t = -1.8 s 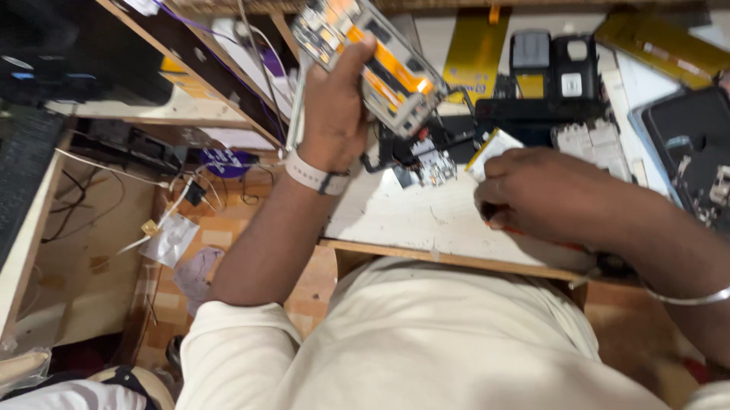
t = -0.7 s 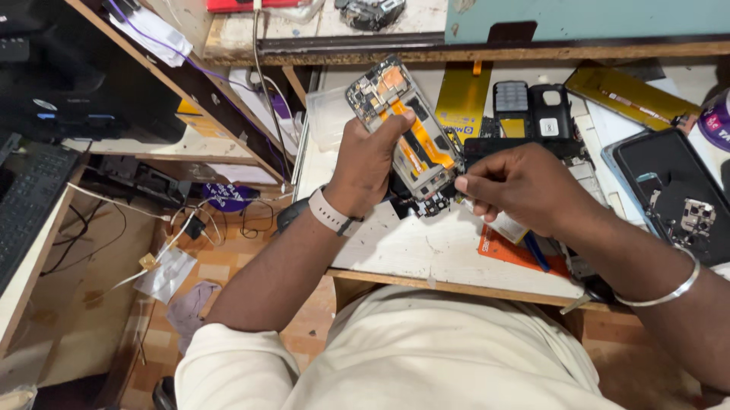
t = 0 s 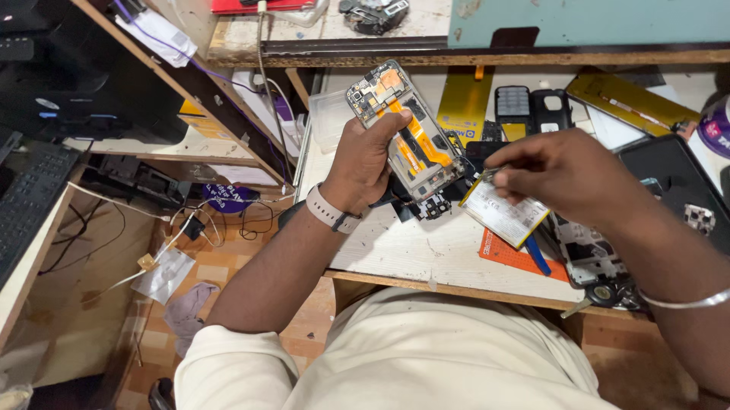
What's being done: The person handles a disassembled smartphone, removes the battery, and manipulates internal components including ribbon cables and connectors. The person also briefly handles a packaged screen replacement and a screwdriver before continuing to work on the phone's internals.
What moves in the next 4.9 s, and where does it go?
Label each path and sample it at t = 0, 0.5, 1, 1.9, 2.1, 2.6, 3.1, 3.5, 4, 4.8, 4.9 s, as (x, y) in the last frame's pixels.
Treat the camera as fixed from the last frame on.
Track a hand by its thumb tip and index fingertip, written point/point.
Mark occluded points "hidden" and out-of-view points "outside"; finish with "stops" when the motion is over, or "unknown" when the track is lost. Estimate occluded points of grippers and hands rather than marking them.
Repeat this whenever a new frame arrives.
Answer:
open smartphone chassis with orange ribbon cables: (405, 130) (409, 133) (407, 132) (413, 136) (413, 134) (414, 124) (419, 121) (416, 121) (419, 120) stops
small black circuit board: (487, 174) (461, 173) (458, 177) (464, 173) (462, 174) (461, 169) (461, 169) (450, 172) hidden hidden hidden
left hand: (406, 115)/(410, 109) (412, 119)/(418, 116) (411, 120)/(417, 116) (414, 121)/(421, 116) (411, 120)/(418, 116) (436, 147)/(435, 125) (445, 159)/(445, 134) (444, 158)/(445, 134) (452, 162)/(453, 145) (456, 164)/(455, 152) (457, 166)/(454, 154)
right hand: (499, 177)/(493, 164) (466, 181)/(464, 169) (459, 190)/(464, 170) (464, 187)/(473, 143) (459, 204)/(462, 157) (457, 190)/(467, 157) (455, 188)/(471, 153) (458, 184)/(460, 164) (468, 175)/(466, 165) (464, 175)/(466, 169) (464, 174)/(470, 163)

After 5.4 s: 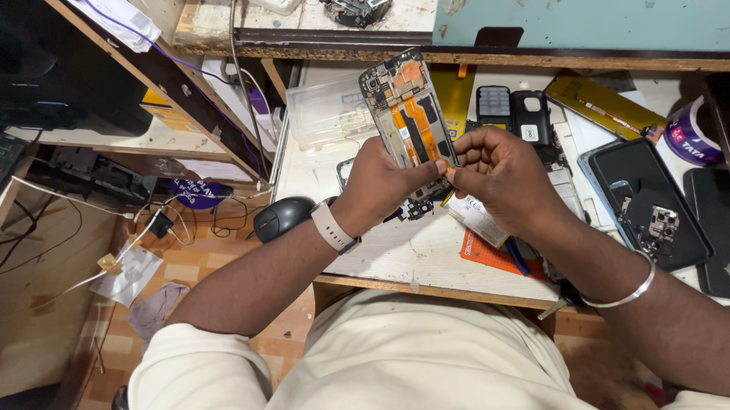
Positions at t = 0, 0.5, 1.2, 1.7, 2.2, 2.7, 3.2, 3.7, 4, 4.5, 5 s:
open smartphone chassis with orange ribbon cables: (408, 122) (411, 123) (407, 125) (408, 125) (420, 185) (416, 194) (419, 203) stops
left hand: (443, 169)/(437, 160) (444, 171)/(442, 160) (439, 173)/(439, 146) (428, 150)/(413, 115) (445, 176)/(433, 135) (448, 168)/(439, 156) (447, 175)/(442, 157) (446, 177)/(445, 163) (444, 176)/(439, 167) (441, 173)/(438, 146) (438, 168)/(431, 143)
right hand: (448, 171)/(450, 155) (446, 171)/(445, 160) (451, 172)/(445, 154) (460, 164)/(449, 150) (458, 165)/(448, 149) (456, 158)/(453, 153) (458, 165)/(457, 161) (459, 169)/(462, 169) (454, 168)/(460, 169) (458, 171)/(467, 169) (451, 171)/(456, 163)

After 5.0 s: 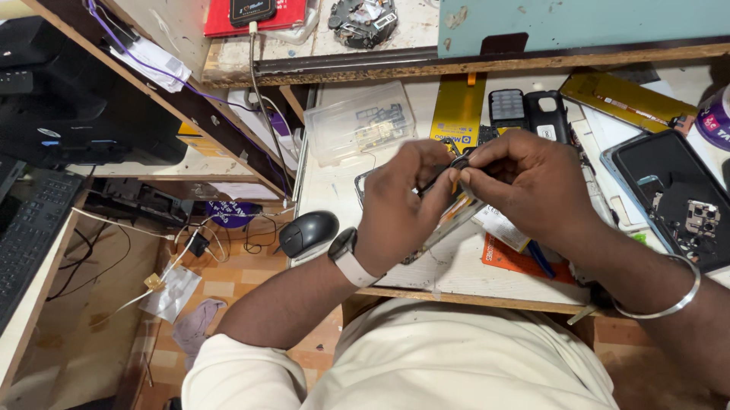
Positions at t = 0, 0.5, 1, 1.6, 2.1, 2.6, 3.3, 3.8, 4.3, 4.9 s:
open smartphone chassis with orange ribbon cables: (439, 214) (435, 213) (445, 219) (429, 220) (382, 156) (359, 141) (331, 140) (351, 146) (366, 146) (385, 145)
white phone battery with yellow edges: (502, 225) (502, 225) (502, 225) (502, 225) (502, 225) (511, 212) (532, 151) (526, 157) (525, 143) (525, 143)
small black circuit board: (459, 163) (454, 165) (462, 166) (454, 165) hidden hidden hidden hidden hidden (369, 91)
tiny red phone component: hidden hidden hidden hidden hidden (419, 182) (419, 182) (419, 182) (419, 181) (435, 168)
left hand: (452, 176)/(443, 152) (448, 169)/(438, 140) (452, 180)/(449, 139) (441, 163)/(438, 167) (351, 104)/(359, 109) (320, 98)/(314, 83) (308, 92)/(307, 92) (312, 96)/(318, 98) unknown
right hand: (467, 177)/(472, 169) (470, 178)/(464, 164) (467, 177)/(474, 168) (477, 163)/(469, 154) (492, 196)/(499, 153) (505, 189)/(505, 156) (547, 115)/(561, 99) (512, 148)/(533, 129) (437, 188)/(428, 175) (429, 180)/(425, 169)

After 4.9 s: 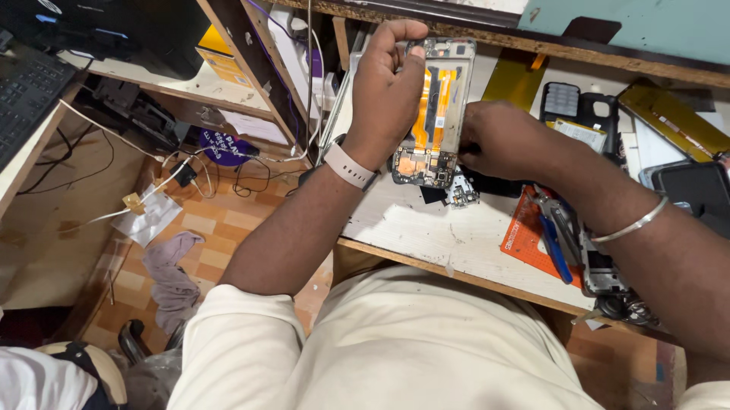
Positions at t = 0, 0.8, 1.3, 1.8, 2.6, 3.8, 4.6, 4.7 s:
open smartphone chassis with orange ribbon cables: (433, 112) (469, 181) (469, 180) (471, 177) (472, 175) (475, 178) (481, 186) (481, 186)
small black circuit board: (435, 49) (485, 124) (482, 122) (483, 122) (489, 122) (486, 126) (496, 135) (498, 136)
tiny red phone component: (479, 148) (518, 131) (503, 127) (505, 124) hidden (509, 127) (512, 137) (511, 138)
left hand: (423, 48)/(425, 28) (479, 124)/(483, 108) (479, 125)/(485, 109) (483, 125)/(488, 107) (481, 122)/(488, 104) (487, 129)/(494, 112) (496, 142)/(503, 125) (496, 143)/(503, 125)
right hand: (462, 160)/(461, 148) (525, 132)/(518, 125) (504, 136)/(507, 124) (507, 133)/(510, 123) (525, 131)/(526, 120) (504, 139)/(516, 115) (512, 146)/(512, 132) (512, 146)/(511, 133)

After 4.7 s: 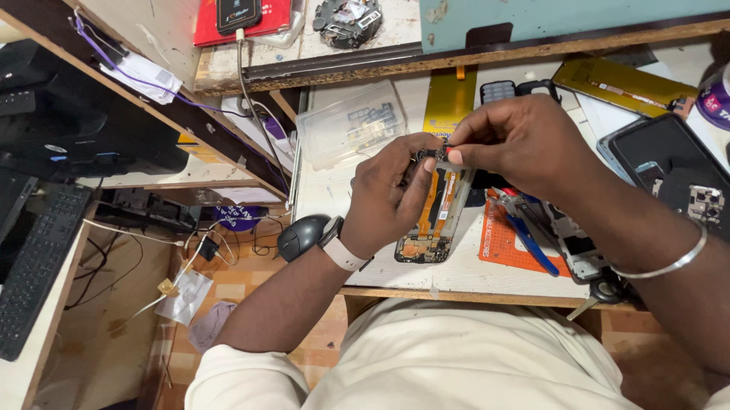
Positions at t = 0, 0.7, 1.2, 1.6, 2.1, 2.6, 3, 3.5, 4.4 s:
open smartphone chassis with orange ribbon cables: (436, 203) (432, 207) (346, 153) (353, 151) (339, 148) (373, 168) (386, 182) (387, 180) (318, 138)
silver metal phone midframe: (577, 237) (577, 237) (577, 237) (577, 237) (577, 237) (577, 237) (579, 207) (687, 185) (650, 230)
tiny red phone component: (449, 150) (442, 148) hidden hidden hidden (368, 110) (389, 122) (392, 119) (293, 78)
black phone screen panel: hidden hidden (488, 169) (488, 169) (488, 169) (488, 169) (488, 169) (488, 169) (516, 167)
left hand: (431, 161)/(433, 143) (425, 155)/(427, 139) (315, 104)/(316, 94) (318, 100)/(320, 99) (305, 97)/(305, 105) (352, 121)/(351, 106) (373, 128)/(372, 120) (375, 125)/(376, 113) (281, 93)/(277, 77)
right hand: (455, 156)/(452, 144) (447, 150)/(451, 132) (535, 169)/(548, 148) (513, 162)/(521, 142) (526, 160)/(537, 141) (536, 177)/(536, 137) (546, 232)/(598, 155) (652, 214)/outside (557, 207)/(548, 123)

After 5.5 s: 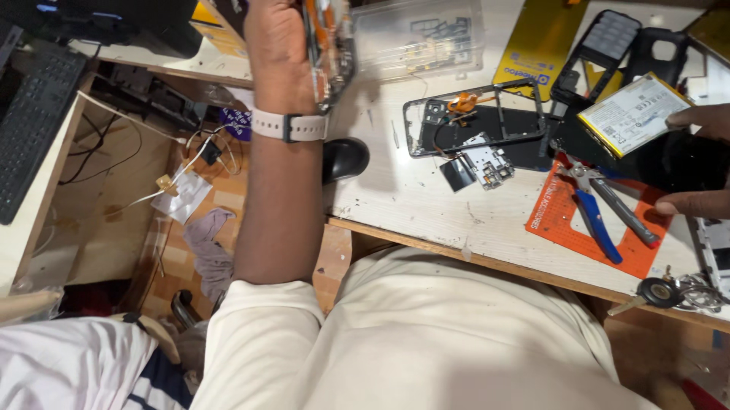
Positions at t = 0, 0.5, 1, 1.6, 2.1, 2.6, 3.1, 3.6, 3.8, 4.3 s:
open smartphone chassis with orange ribbon cables: hidden (401, 78) (409, 90) (413, 97) (417, 102) (456, 131) (483, 174) (498, 179) (499, 183) (499, 188)
white phone battery with yellow edges: (634, 114) (584, 99) stops
silver metal phone midframe: (716, 245) (716, 245) (681, 223) (658, 236) (658, 236) (658, 236) (658, 236) (658, 236) hidden hidden
tiny red phone component: hidden outside (431, 11) (436, 16) (437, 20) (492, 57) (528, 111) hidden hidden hidden
small black speaker module: outside outside outside outside outside outside (538, 83) (539, 114) (524, 118) (523, 120)
black phone screen panel: (639, 148) (611, 154) (611, 154) (611, 154) (611, 154) (611, 154) hidden hidden hidden hidden
right hand: (645, 209)/(662, 118) (718, 266)/outside (631, 252)/outside outside outside outside (558, 103)/(571, 82) (550, 130)/(557, 111) (546, 129)/(551, 118) (535, 129)/(541, 117)

